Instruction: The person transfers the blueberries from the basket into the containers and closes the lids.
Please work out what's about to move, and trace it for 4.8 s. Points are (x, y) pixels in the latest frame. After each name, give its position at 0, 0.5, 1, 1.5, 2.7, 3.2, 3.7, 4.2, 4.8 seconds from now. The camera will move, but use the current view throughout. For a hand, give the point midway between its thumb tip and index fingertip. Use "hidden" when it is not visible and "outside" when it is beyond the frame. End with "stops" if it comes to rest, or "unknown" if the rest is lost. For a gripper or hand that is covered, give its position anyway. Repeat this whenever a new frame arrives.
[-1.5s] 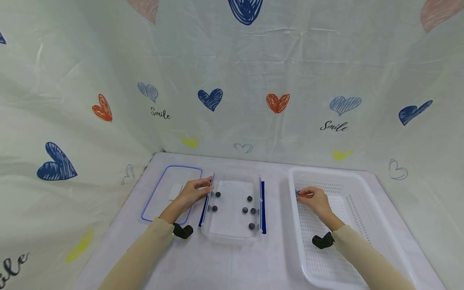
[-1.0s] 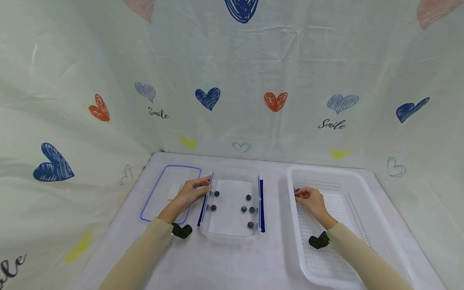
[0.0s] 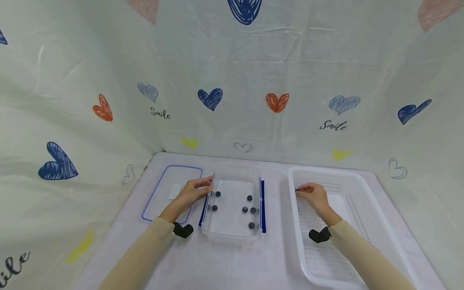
blueberry: (297, 190) (299, 181) (294, 173) (279, 167) (246, 176) (254, 202) stops
right hand: (297, 194) (300, 183) (295, 173) (279, 169) (246, 180) (245, 181) (259, 173) (278, 170) (297, 173)

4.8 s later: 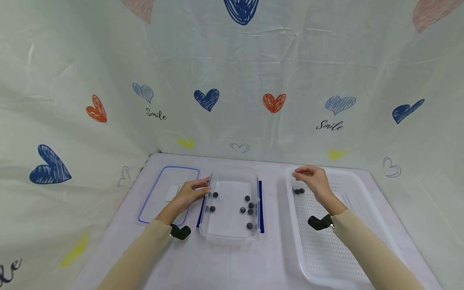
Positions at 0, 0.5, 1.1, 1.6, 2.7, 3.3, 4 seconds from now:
blueberry: (302, 191) (302, 191) (302, 191) (302, 191) (302, 190) (307, 189) (307, 184)
right hand: (294, 173) (302, 180) (307, 186) (305, 190) (303, 193) (308, 191) (308, 186)

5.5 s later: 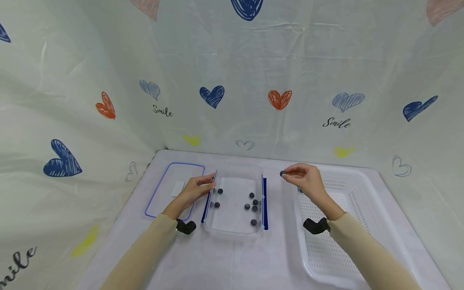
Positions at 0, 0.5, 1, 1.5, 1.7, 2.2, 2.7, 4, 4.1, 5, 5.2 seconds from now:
blueberry: (282, 173) (267, 175) (258, 179) (252, 185) (250, 187) (250, 203) stops
right hand: (283, 175) (268, 176) (257, 181) (253, 187) (251, 188) (255, 184) (271, 177) (305, 183) (305, 184) (303, 191) (303, 191)

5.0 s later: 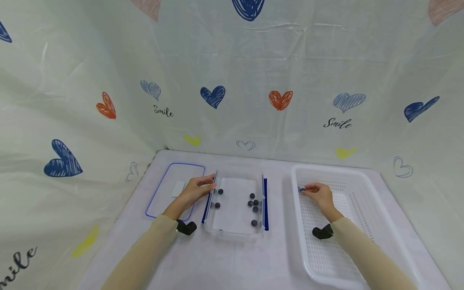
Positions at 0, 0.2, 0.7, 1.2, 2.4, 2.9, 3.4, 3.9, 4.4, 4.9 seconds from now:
blueberry: (302, 189) (303, 190) (303, 189) (307, 187) (308, 173) (299, 170) (282, 170) (265, 176) (250, 184) (243, 220)
right hand: (303, 192) (304, 192) (304, 192) (307, 188) (311, 174) (299, 171) (282, 172) (265, 178) (252, 186) (248, 193)

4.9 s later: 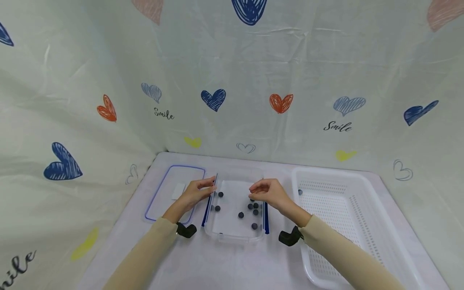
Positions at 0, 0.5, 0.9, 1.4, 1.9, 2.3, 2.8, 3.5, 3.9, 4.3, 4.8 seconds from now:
blueberry: (300, 192) (300, 192) (300, 192) (300, 192) (300, 192) (300, 192) (300, 191) (300, 191) (302, 188) (306, 179) (292, 173)
right hand: (248, 195) (257, 188) (271, 181) (295, 176) (303, 183) (302, 189) (301, 192) (300, 193) (303, 188) (307, 179) (292, 174)

